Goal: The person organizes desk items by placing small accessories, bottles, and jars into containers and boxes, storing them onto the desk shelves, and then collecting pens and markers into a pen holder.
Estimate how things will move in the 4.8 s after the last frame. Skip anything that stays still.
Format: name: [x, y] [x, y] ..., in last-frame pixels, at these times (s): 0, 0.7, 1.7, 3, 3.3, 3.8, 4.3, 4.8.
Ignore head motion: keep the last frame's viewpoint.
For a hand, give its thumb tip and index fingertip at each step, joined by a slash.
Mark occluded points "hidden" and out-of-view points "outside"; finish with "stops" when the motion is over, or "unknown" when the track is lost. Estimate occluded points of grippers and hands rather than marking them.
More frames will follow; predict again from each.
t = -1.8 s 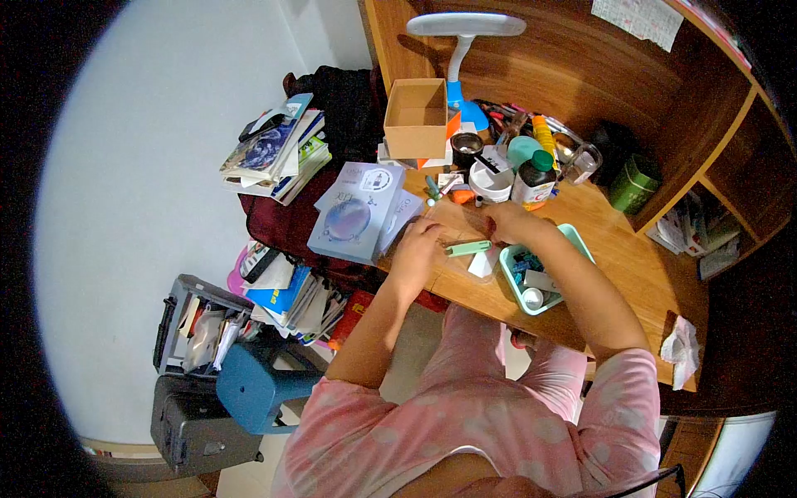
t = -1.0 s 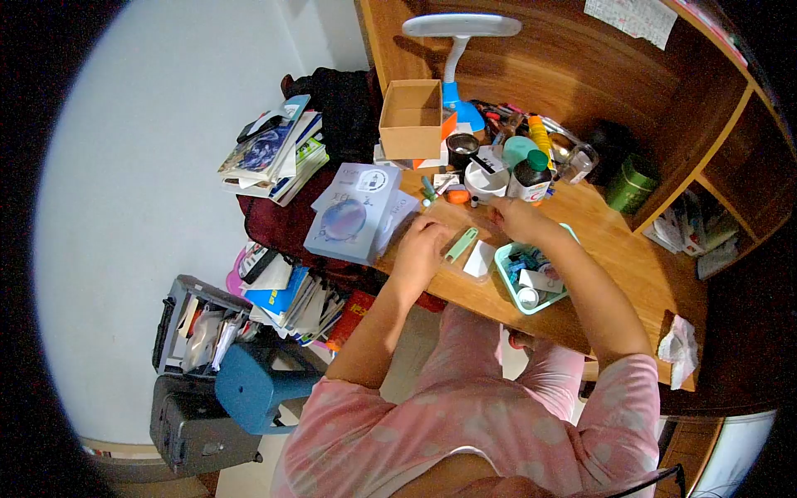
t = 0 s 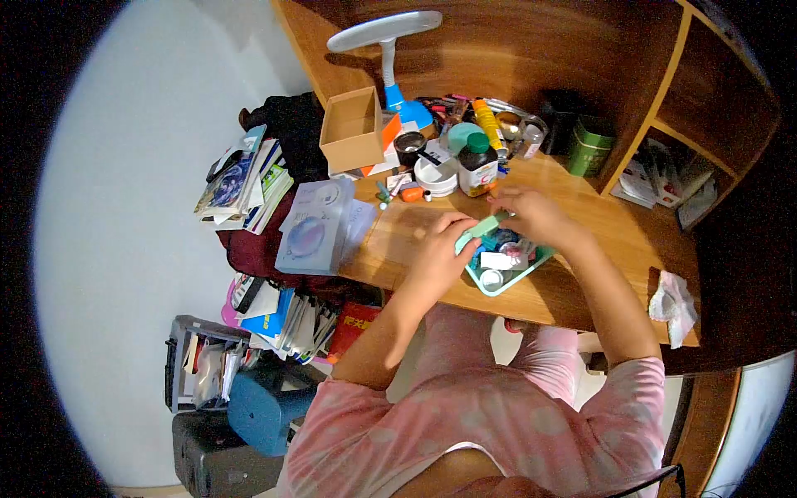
mint green plastic container: [506, 258] [502, 248] [542, 231] stops
clear plastic lid with white label: [406, 234] [406, 234] [436, 250] [560, 228] [557, 226] [546, 228] stops
small light green utility knife: [477, 232] [511, 241] [553, 231] stops
left hand: [476, 242]/[473, 223] [453, 257]/[448, 230] [462, 307]/[462, 289] [506, 236]/[501, 210] [513, 239]/[503, 213] [505, 233]/[492, 209] [505, 215]/[489, 200] [503, 201]/[492, 200]
right hand: [506, 228]/[499, 212] [525, 230]/[512, 220] [527, 267]/[522, 256] [598, 225]/[598, 211] [593, 208]/[592, 207] [574, 207]/[575, 209] stops

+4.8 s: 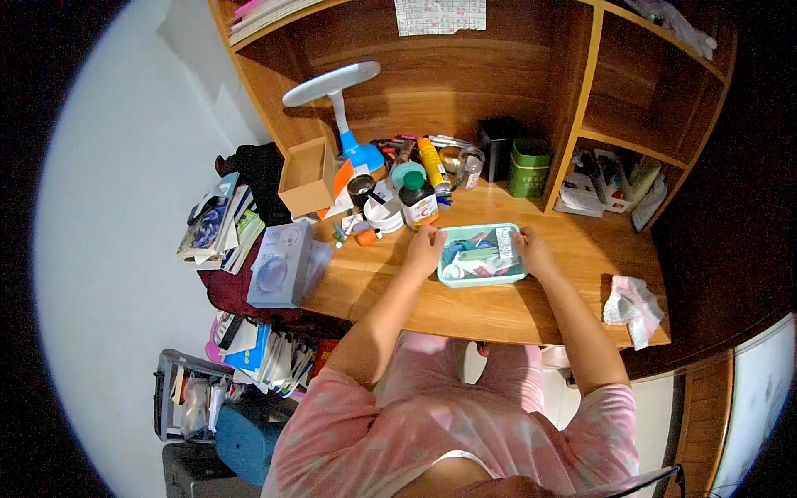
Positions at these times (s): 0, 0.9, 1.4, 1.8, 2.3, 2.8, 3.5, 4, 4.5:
mint green plastic container: [481, 255] [502, 253] [646, 188] [629, 132] [611, 121] [620, 116] [606, 106] stops
clear plastic lid with white label: [482, 253] [505, 253] [647, 187] [631, 125] [613, 112] [621, 108] [608, 99] stops
left hand: [445, 232]/[435, 232] [456, 229]/[459, 221] [605, 229]/[600, 191] [606, 180]/[602, 152] [605, 180]/[594, 147] [590, 202]/[591, 160] [587, 191]/[579, 149] [495, 225]/[483, 190] [396, 237]/[385, 213]
right hand: [512, 231]/[518, 235] [542, 273]/[539, 261] [649, 230]/[657, 220] [649, 149]/[641, 154] [635, 132]/[622, 151] [604, 156]/[620, 130] [589, 143]/[599, 121] [491, 200]/[489, 182] [401, 231]/[395, 218]

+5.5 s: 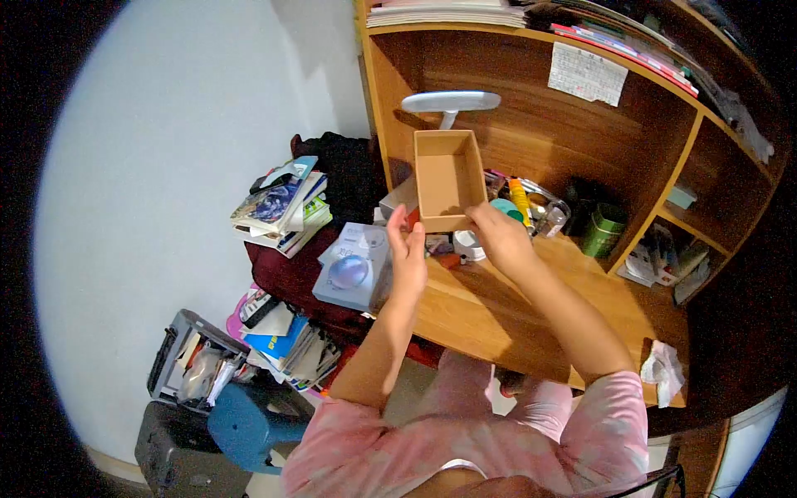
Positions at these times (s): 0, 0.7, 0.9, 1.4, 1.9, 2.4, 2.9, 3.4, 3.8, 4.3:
open brown cardboard box: [450, 181] [572, 275] [564, 275] [563, 292] stops
dark vitamin bottle with green cap: [509, 237] [509, 237] [509, 237] [509, 237] [509, 244] [573, 235] [595, 243] [582, 253] [584, 253] [579, 247]
mint green jar with white lid: [504, 210] [504, 210] [504, 210] [504, 210] [504, 210] [507, 218] [529, 194] [540, 235] [545, 242] [571, 275]
left hand: [416, 224]/[402, 206] [555, 284]/[542, 276] [547, 286]/[532, 276] [512, 266]/[504, 246] [491, 219]/[483, 193] [498, 234]/[512, 197] [529, 210]/[517, 170] [521, 224]/[541, 229] [549, 249]/[530, 224] [566, 296]/[565, 245]
right hand: [475, 227]/[472, 214] [576, 317]/[576, 307] [571, 317]/[569, 305] [564, 263]/[567, 250] [515, 239]/[517, 218] [586, 235]/[598, 217] [608, 240]/[619, 225] [589, 235]/[601, 222] [588, 235]/[598, 223] [571, 244]/[580, 228]

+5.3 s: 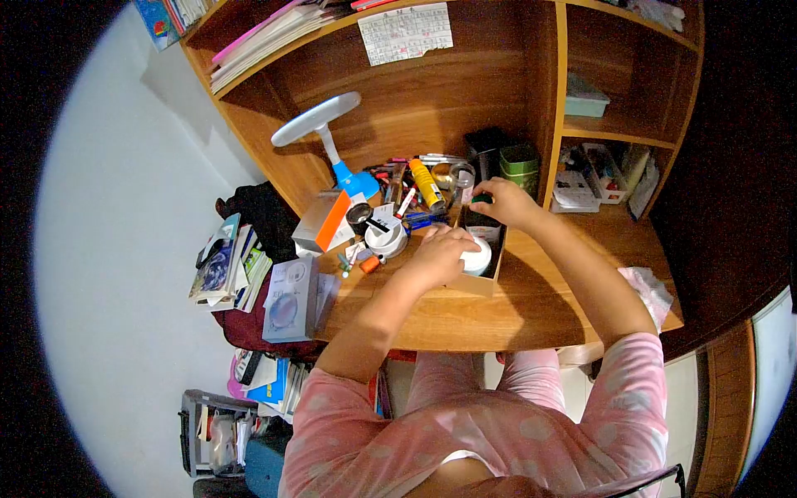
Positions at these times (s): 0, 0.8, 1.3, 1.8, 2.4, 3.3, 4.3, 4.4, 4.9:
mint green jar with white lid: [474, 255] [478, 258] [487, 256] [486, 256] [485, 255] [486, 269] stops
small white and blue medicine box: [382, 220] [382, 220] [382, 220] [382, 220] [382, 220] [382, 220] [383, 212] [381, 208] [396, 201]
left hand: [463, 263]/[475, 251] [463, 266]/[466, 240] [483, 268]/[482, 231] unknown
right hand: [472, 209]/[476, 195] [487, 217]/[484, 194] [503, 227]/[501, 215] [499, 220]/[497, 214] [493, 227]/[495, 229] [441, 246]/[441, 241] [387, 216]/[389, 213] [386, 210]/[388, 207] [406, 197]/[401, 187]

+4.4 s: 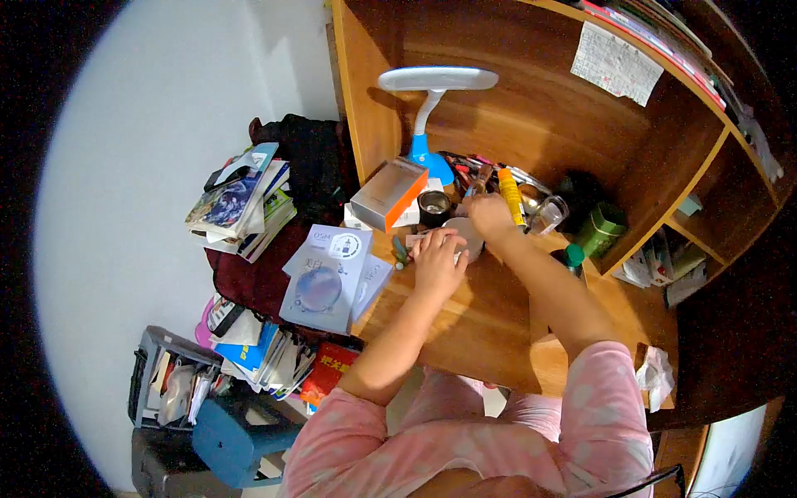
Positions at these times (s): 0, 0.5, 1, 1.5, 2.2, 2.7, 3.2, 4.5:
small white and blue medicine box: [464, 208] [498, 212] [442, 222] [443, 222] [532, 276] [597, 291] [589, 300] [578, 312]
left hand: [465, 253]/[462, 244] [468, 252]/[458, 232] [439, 230]/[429, 224] [435, 232]/[430, 222] [528, 289]/[525, 268] [555, 283]/[553, 253] [550, 307]/[549, 278] [560, 330]/[543, 299]
right hand: [472, 213]/[472, 209] [512, 213]/[510, 200] [482, 218]/[477, 207] [493, 202]/[493, 196] [560, 276]/[558, 260] [607, 308]/[609, 305] [590, 316]/[597, 316] [566, 342]/[578, 326]

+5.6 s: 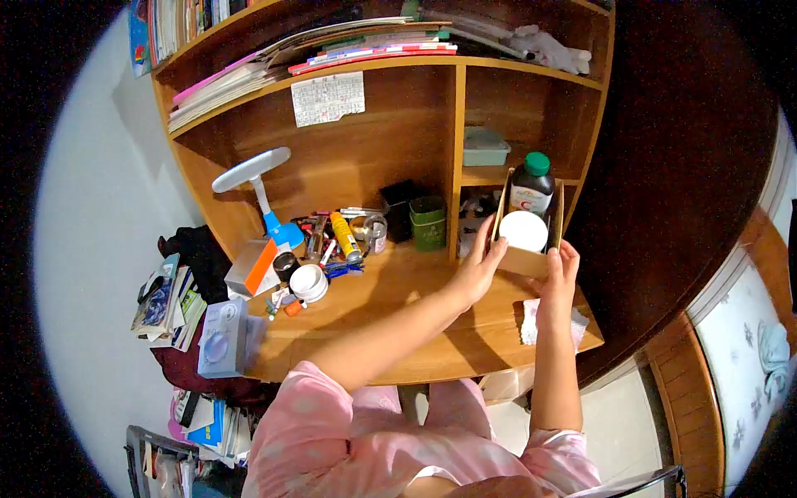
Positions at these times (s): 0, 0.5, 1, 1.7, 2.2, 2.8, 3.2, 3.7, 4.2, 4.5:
open brown cardboard box: [527, 227] [546, 174] [536, 158] [526, 147] stops
small clear plastic jar: [375, 233] [375, 233] [375, 233] [375, 233] [375, 233] [375, 233] [375, 233] [377, 237] [364, 289] [349, 289]
left hand: [503, 238]/[493, 215] [534, 205]/[512, 180] [526, 209]/[515, 169] [522, 212]/[513, 174] [508, 219]/[505, 184] [414, 290]/[410, 268] [349, 293]/[347, 281] [354, 296]/[352, 287] [372, 308]/[353, 272] [360, 304]/[340, 278]
right hand: [555, 249]/[557, 240] [572, 175]/[575, 182] [560, 150]/[568, 157] [520, 182]/[532, 165] [510, 178]/[524, 163] [431, 267]/[430, 250] [371, 258]/[369, 235] [380, 248]/[380, 239] [369, 292]/[374, 286] [367, 274]/[371, 266]

